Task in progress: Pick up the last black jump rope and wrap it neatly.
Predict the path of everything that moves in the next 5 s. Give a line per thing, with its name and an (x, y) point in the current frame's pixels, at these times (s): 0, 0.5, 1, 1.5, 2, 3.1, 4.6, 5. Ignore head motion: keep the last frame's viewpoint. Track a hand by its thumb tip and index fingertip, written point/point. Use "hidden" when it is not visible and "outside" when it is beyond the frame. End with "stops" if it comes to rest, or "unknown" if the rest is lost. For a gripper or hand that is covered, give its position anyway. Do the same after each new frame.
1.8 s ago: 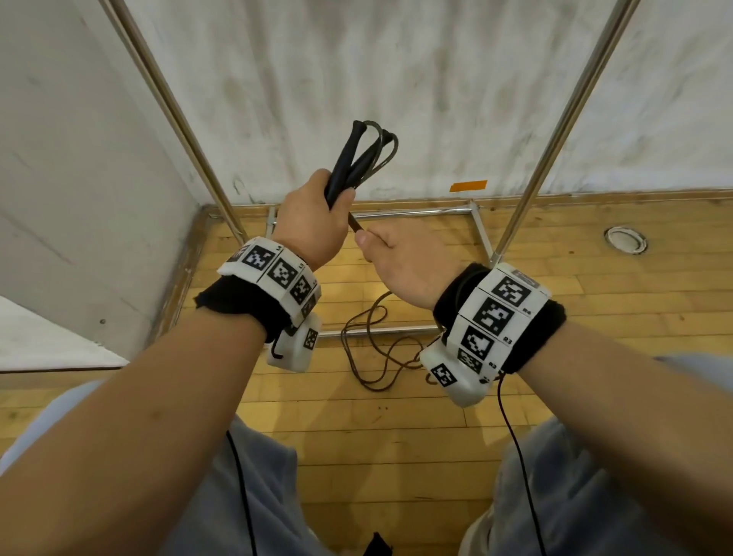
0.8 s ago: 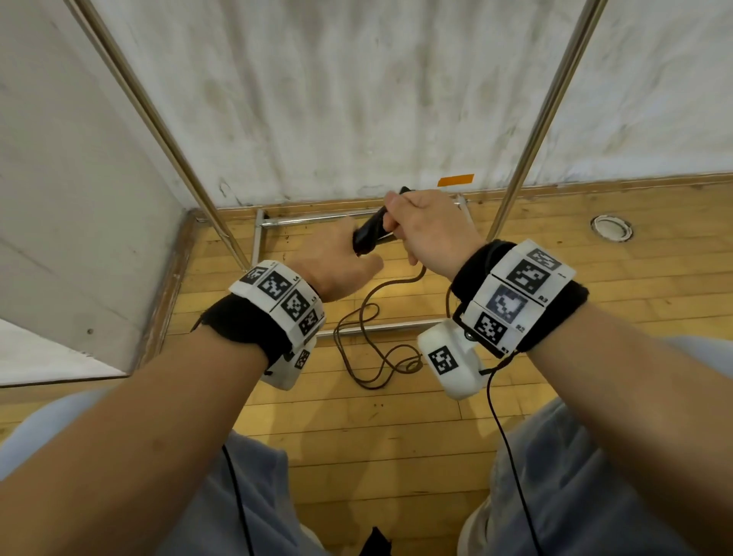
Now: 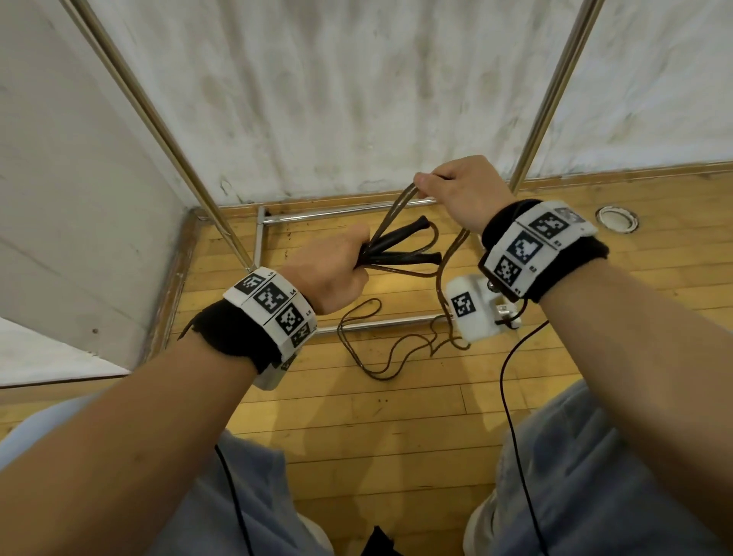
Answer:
black jump rope: (384, 248) (353, 189) (323, 175) (339, 173) (316, 180) (360, 244) (379, 167) (361, 138)
left hand: (365, 265)/(368, 251) (366, 202)/(337, 195) (336, 181)/(314, 176) (348, 177)/(326, 175) (323, 187)/(301, 184) (371, 247)/(361, 237) (388, 173)/(368, 175) (371, 144)/(354, 156)
right hand: (414, 169)/(415, 198) (380, 208)/(375, 230) (343, 220)/(351, 253) (366, 230)/(373, 256) (355, 216)/(382, 250) (366, 219)/(362, 245) (385, 214)/(381, 219) (362, 215)/(360, 227)

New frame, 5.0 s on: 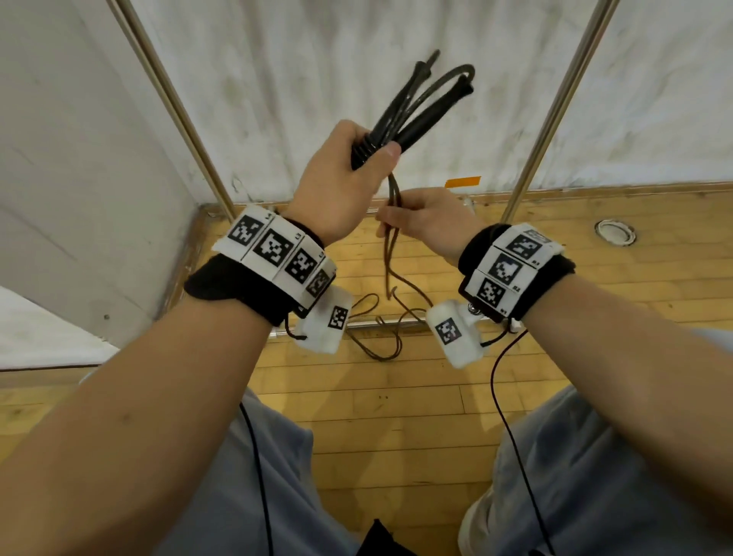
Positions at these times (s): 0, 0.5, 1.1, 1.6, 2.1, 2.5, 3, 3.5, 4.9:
black jump rope: (383, 138) (347, 183) (372, 214) (407, 248) (402, 205) (381, 162) (405, 175) (351, 149) (404, 241)
left hand: (393, 142)/(377, 152) (357, 192)/(343, 173) (363, 224)/(356, 211) (413, 256)/(400, 246) (412, 216)/(409, 209) (392, 160)/(378, 173) (417, 173)/(404, 183) (362, 151)/(353, 146) (413, 249)/(400, 249)
right hand: (378, 210)/(376, 221) (381, 215)/(399, 242) (396, 206)/(402, 239) (426, 181)/(444, 210) (428, 174)/(433, 203) (401, 186)/(395, 212) (421, 193)/(414, 195) (384, 211)/(383, 223) (417, 186)/(428, 216)

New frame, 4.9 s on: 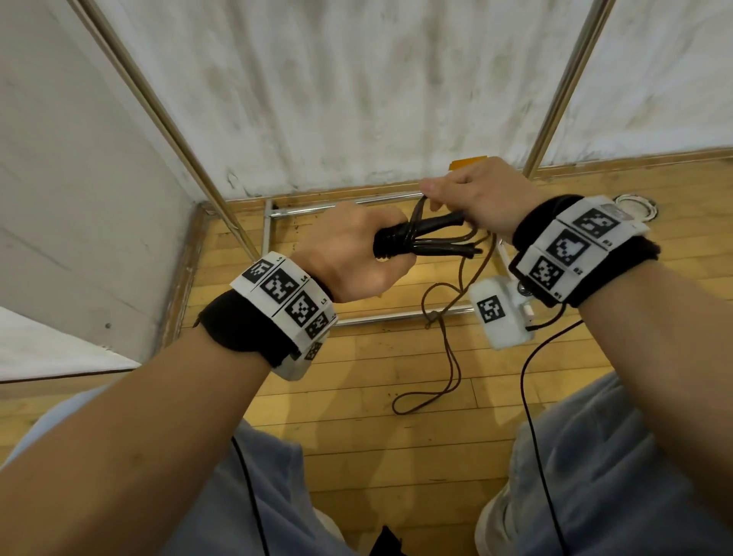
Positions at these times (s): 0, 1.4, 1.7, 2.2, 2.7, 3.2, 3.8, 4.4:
black jump rope: (401, 240) (361, 142) (340, 154) (354, 202) (398, 242) (408, 246) (358, 154) (342, 150)
left hand: (411, 249)/(397, 250) (377, 144)/(367, 141) (356, 158)/(333, 142) (359, 212)/(349, 193) (410, 258)/(391, 241) (421, 256)/(411, 255) (368, 156)/(367, 155) (354, 153)/(343, 142)
right hand: (413, 178)/(427, 211) (385, 196)/(380, 218) (380, 192)/(385, 234) (372, 219)/(389, 252) (409, 181)/(421, 215) (409, 183)/(427, 216) (382, 213)/(385, 232) (393, 213)/(383, 236)

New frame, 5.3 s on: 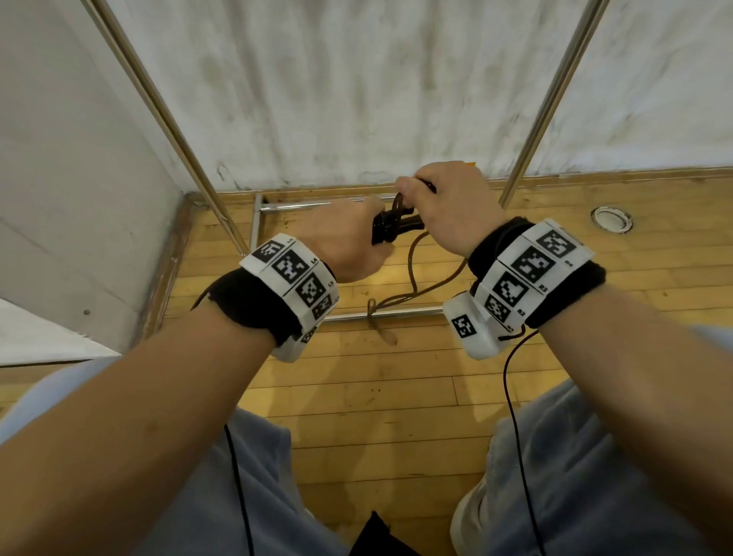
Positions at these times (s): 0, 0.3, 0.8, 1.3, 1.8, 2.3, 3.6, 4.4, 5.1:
black jump rope: (387, 226) (397, 233) (391, 192) (377, 172) (336, 178) (378, 234) (363, 167) (357, 229) (384, 218)
left hand: (396, 239)/(380, 222) (410, 242)/(394, 234) (402, 194)/(389, 194) (389, 167)/(380, 157) (349, 186)/(332, 165) (380, 241)/(378, 227) (385, 168)/(371, 163) (361, 233)/(348, 231) (406, 225)/(401, 215)
right hand: (400, 171)/(411, 205) (408, 171)/(432, 205) (400, 194)/(411, 222) (370, 208)/(362, 227) (376, 206)/(379, 235) (387, 206)/(407, 234) (384, 202)/(373, 216) (369, 232)/(381, 247) (396, 174)/(396, 207)

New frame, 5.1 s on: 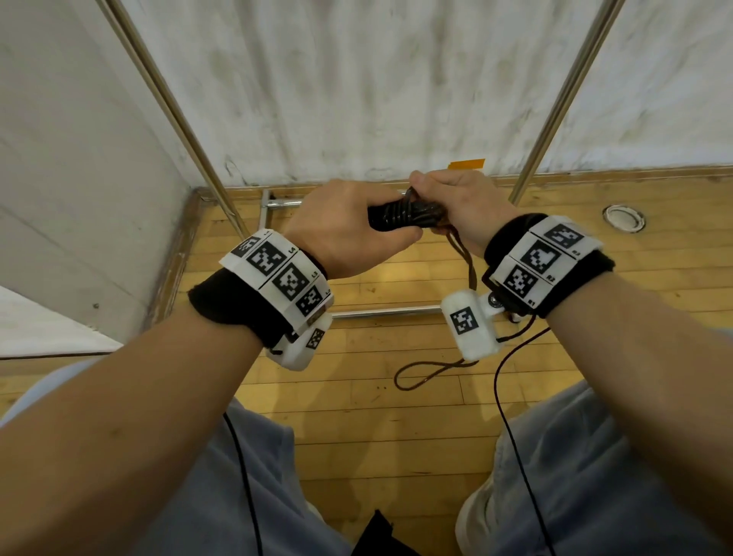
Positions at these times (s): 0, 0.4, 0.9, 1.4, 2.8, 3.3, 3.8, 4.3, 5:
black jump rope: (395, 214) (389, 185) (374, 177) (363, 207) (398, 190) (369, 177) (357, 188) (384, 246) (382, 166)
left hand: (418, 222)/(412, 211) (415, 189)/(399, 177) (390, 180)/(375, 166) (368, 214)/(354, 205) (416, 201)/(401, 202) (382, 186)/(362, 174) (365, 203)/(345, 190) (395, 259)/(383, 247) (404, 169)/(392, 189)
right hand: (408, 170)/(407, 203) (415, 188)/(397, 195) (384, 209)/(371, 214) (385, 242)/(382, 253) (412, 200)/(399, 199) (382, 207)/(383, 217) (387, 211)/(396, 229) (379, 223)/(379, 234) (393, 196)/(382, 201)

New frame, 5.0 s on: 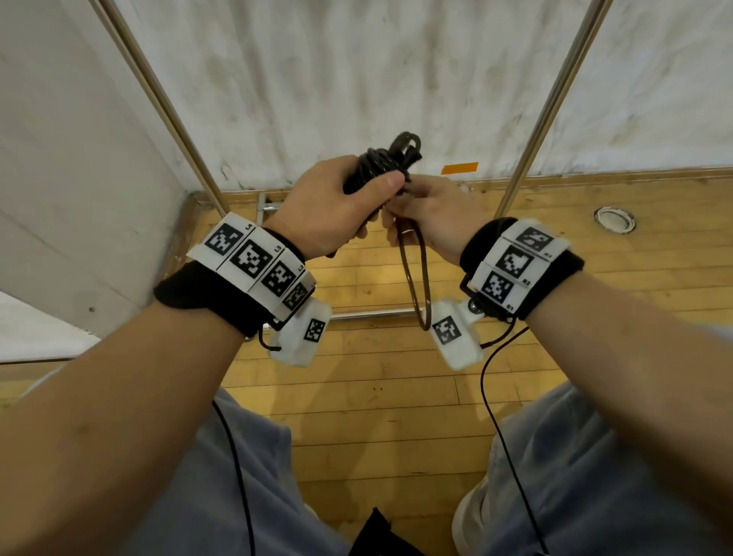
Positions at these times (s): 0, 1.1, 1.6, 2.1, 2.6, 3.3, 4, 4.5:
black jump rope: (374, 169) (360, 180) (372, 173) (380, 182) (369, 179) (373, 172) (389, 186) (380, 177)
left hand: (396, 172)/(385, 191) (379, 189)/(359, 197) (376, 188)/(368, 175) (397, 207)/(379, 191) (390, 196)/(371, 182) (390, 186)/(366, 172) (395, 193)/(388, 177) (398, 184)/(367, 177)
right hand: (386, 198)/(375, 203) (395, 201)/(382, 216) (392, 196)/(380, 211) (395, 202)/(386, 213) (400, 187)/(388, 213) (400, 173)/(394, 209) (402, 210)/(406, 214) (404, 177)/(411, 168)

